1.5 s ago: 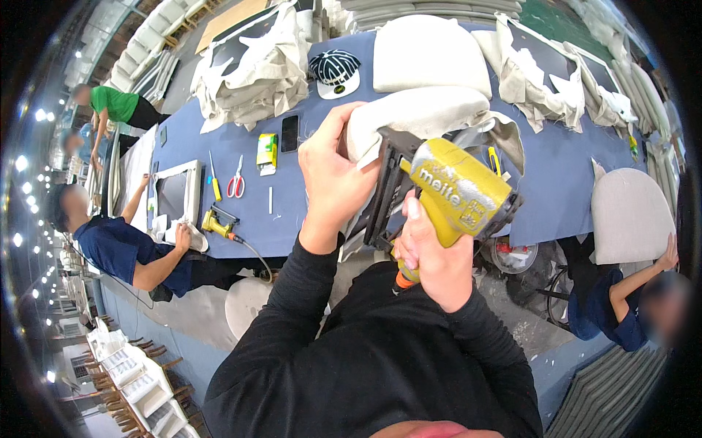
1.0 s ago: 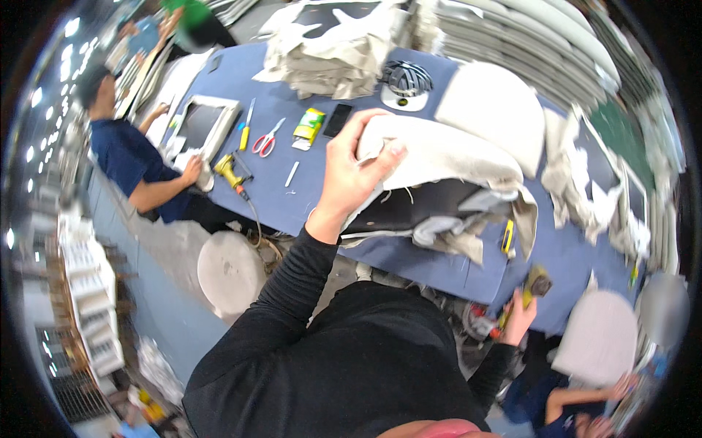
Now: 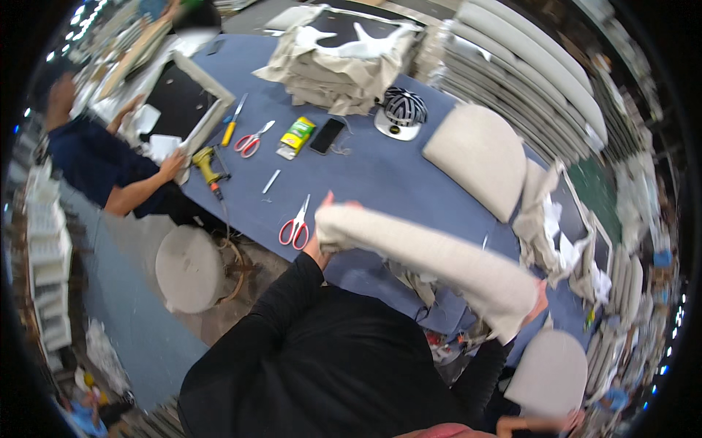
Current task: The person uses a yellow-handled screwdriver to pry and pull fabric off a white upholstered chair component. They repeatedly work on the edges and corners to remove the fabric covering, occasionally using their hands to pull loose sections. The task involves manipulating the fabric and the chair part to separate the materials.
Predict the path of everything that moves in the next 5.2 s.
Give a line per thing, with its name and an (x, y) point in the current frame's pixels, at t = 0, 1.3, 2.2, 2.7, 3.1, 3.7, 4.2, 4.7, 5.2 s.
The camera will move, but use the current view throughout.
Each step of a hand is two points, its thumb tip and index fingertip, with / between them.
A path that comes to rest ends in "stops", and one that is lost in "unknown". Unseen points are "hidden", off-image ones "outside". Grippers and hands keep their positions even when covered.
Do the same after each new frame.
beige upholstered chair panel with black backing: (430, 261) (438, 224) (463, 185) (441, 168) (429, 159) (428, 152) (428, 149) (432, 151) (434, 152)
yellow and black handled screwdriver: hidden hidden hidden (400, 219) (408, 152) (388, 126) (404, 161) (422, 175) (421, 176)
left hand: (329, 193)/(354, 204) (335, 251)/(331, 248) (468, 288)/(471, 283) (388, 241)/(402, 222) (407, 176)/(407, 149) (374, 156)/(382, 132) (405, 183)/(402, 160) (416, 192)/(422, 172) (419, 192)/(416, 170)
right hand: (540, 288)/(528, 277) (480, 204)/(511, 159) (491, 192)/(522, 162) (491, 132)/(499, 112) (473, 108)/(476, 90) (465, 104)/(469, 86) (460, 111)/(465, 90) (467, 122)/(473, 102) (475, 118)/(477, 105)

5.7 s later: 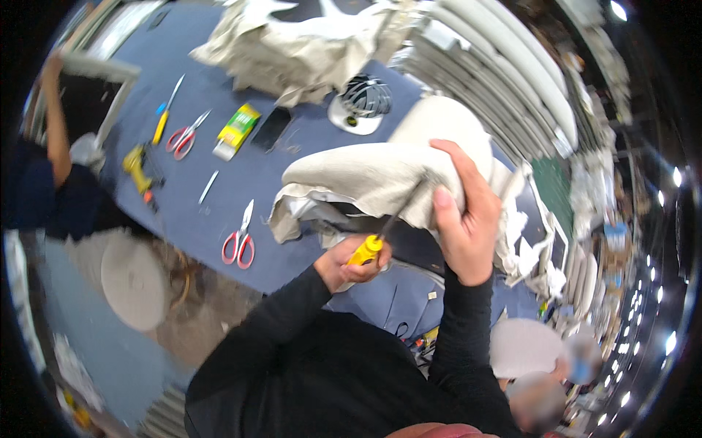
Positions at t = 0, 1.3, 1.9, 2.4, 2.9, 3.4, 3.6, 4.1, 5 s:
beige upholstered chair panel with black backing: (367, 197) (428, 288) (447, 266) (428, 252) (420, 252) (417, 229) (432, 259) (472, 312) (458, 339)
yellow and black handled screwdriver: (373, 244) (253, 210) stops
small wad of white padding: hidden hidden hidden (440, 176) (441, 171) (467, 321) (458, 215) (490, 290) hidden
left hand: (375, 239)/(379, 265) (445, 251)/(479, 245) (467, 244)/(483, 238) (438, 165)/(427, 152) (461, 167)/(412, 175) (451, 329)/(439, 322) (450, 229)/(457, 214) (442, 248)/(485, 180) (446, 374)/(483, 323)
right hand: (439, 192)/(441, 148) (489, 254)/(492, 234) (513, 200)/(508, 179) (480, 157)/(476, 140) (475, 160)/(475, 140) (488, 152)/(488, 139) (489, 179)/(488, 158) (488, 284)/(490, 270) (506, 302)/(475, 283)

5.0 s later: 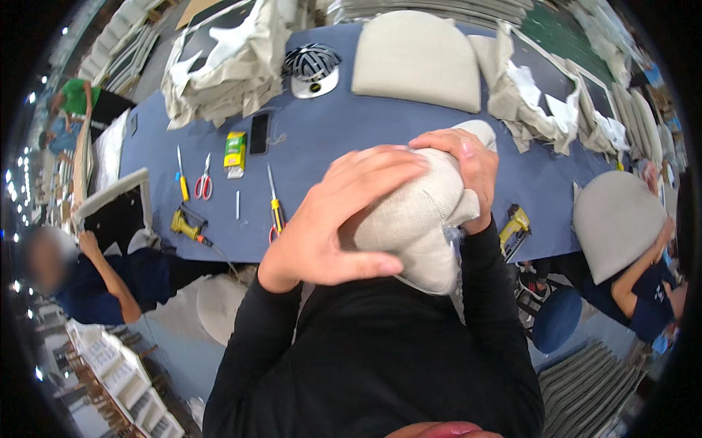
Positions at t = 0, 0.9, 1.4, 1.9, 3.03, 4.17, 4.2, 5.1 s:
beige upholstered chair panel with black backing: (417, 214) (305, 178) (314, 177) (335, 196) (359, 189) (354, 205) (354, 204) (356, 197)
small beige block: hidden hidden hidden hidden hidden (418, 230) (415, 228) (397, 211)
left hand: (410, 262)/(425, 179) (304, 204)/(311, 175) (329, 213)/(318, 173) (366, 242)/(338, 174) (385, 234)/(368, 166) (397, 250)/(375, 180) (397, 250)/(376, 180) (393, 245)/(376, 176)
right hand: (465, 143)/(425, 145) (329, 223)/(324, 163) (347, 209)/(347, 196) (398, 246)/(395, 225) (491, 195)/(492, 191) (411, 216)/(437, 235) (409, 213)/(436, 234) (395, 188)/(426, 223)

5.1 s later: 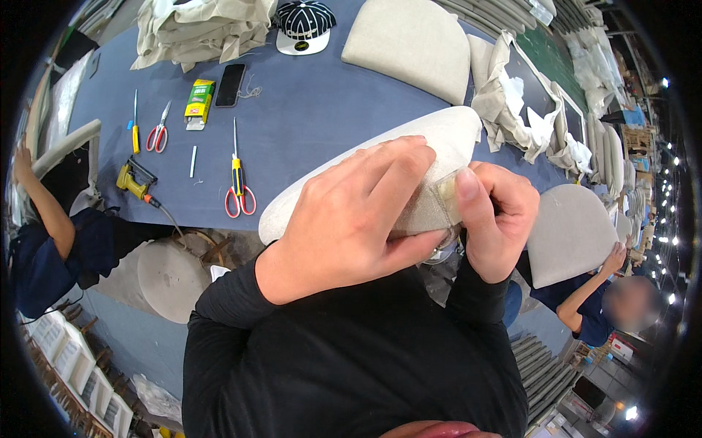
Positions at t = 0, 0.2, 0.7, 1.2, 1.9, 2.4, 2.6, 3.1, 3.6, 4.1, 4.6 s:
beige upholstered chair panel with black backing: (395, 170) (396, 172) (401, 169) (394, 172) (377, 126) (425, 144) (446, 152) (442, 167) (441, 173) (424, 174) (392, 192)
yellow pneumatic staple gun: (478, 218) (478, 218) (478, 218) (478, 218) (478, 218) (475, 214) (487, 220) (573, 283) (539, 253) (486, 203) (459, 217)
small beige block: (451, 195) (452, 196) (449, 193) (449, 207) (411, 163) stops
left hand: (421, 227)/(433, 154) (428, 228)/(437, 152) (436, 233)/(426, 151) (420, 231)/(430, 159) (368, 64)/(351, 36) (444, 119)/(433, 76) (482, 115)/(463, 77) (477, 127)/(472, 85) (472, 137)/(475, 97) (397, 179)/(408, 111) (342, 212)/(318, 163)
right hand: (456, 172)/(466, 211) (457, 171)/(465, 212) (451, 171)/(466, 208) (450, 189)/(466, 220) (399, 180)/(398, 179) (461, 218)/(481, 212) (474, 212)/(488, 214) (491, 207)/(521, 179) (486, 200)/(521, 176) (466, 206)/(481, 184) (438, 194)/(448, 171)

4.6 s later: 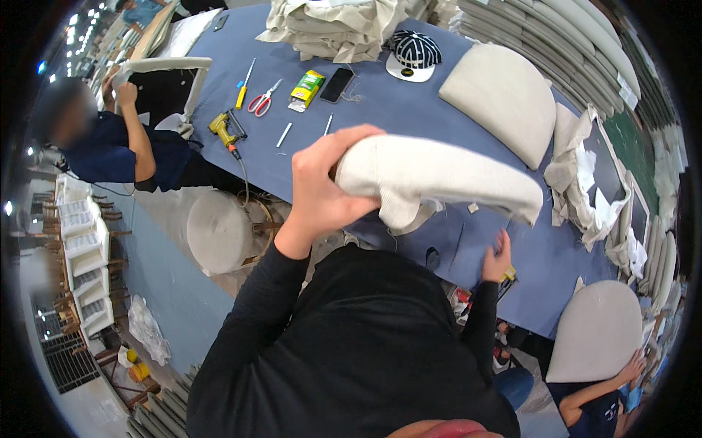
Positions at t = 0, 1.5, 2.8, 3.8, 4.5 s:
beige upholstered chair panel with black backing: (433, 184) (401, 211) (415, 209) (411, 208) (418, 199)
yellow and black handled screwdriver: (328, 126) (322, 164) stops
black smartphone: (337, 84) (337, 84) (342, 82) (407, 77) (392, 85)
left hand: (387, 188)/(380, 135) (325, 170)/(317, 163) (343, 86)/(337, 91) (398, 72)/(390, 64) (396, 70)/(393, 67)
right hand: (489, 247)/(505, 228) (445, 305)/(482, 287) (466, 292)/(488, 290) (488, 315)/(512, 290) (506, 296)/(528, 277)

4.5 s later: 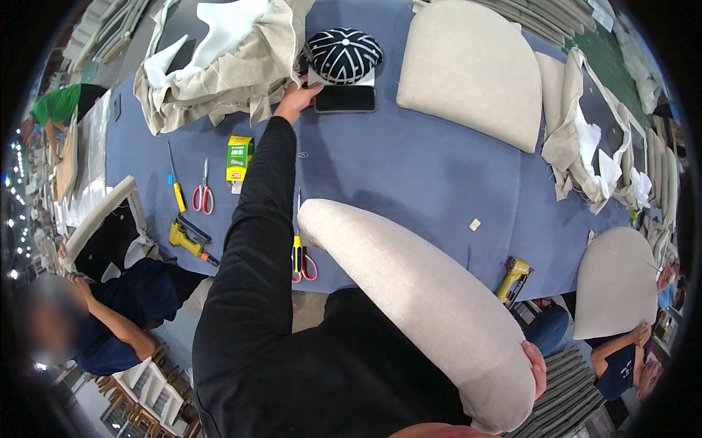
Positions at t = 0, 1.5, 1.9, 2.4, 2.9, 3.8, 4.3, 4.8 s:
beige upholstered chair panel with black backing: (422, 296) (438, 318) (432, 359) (453, 347) (446, 338) (469, 252) (472, 276) (468, 271)
yellow and black handled screwdriver: (297, 243) (299, 241) (298, 241) (295, 277) (297, 258) (414, 254) (471, 329) (470, 329)
black and white patterned cap: (342, 58) (328, 85) stops
red-handled scissors: (303, 263) (303, 263) (303, 263) (301, 277) (297, 257) (303, 276) stops
left hand: (323, 84)/(316, 78) (308, 252)/(290, 247) (303, 250)/(302, 247) (309, 267)/(307, 269) (312, 250)/(308, 248) (423, 253)/(408, 231) (473, 314)/(490, 308) (468, 317)/(483, 307)
right hand: (518, 385)/(538, 365) (487, 359)/(548, 306) (478, 365)/(507, 353) (476, 385)/(543, 341) (502, 393)/(559, 376) (570, 247)/(623, 224) (574, 219)/(622, 194) (572, 225)/(615, 191)

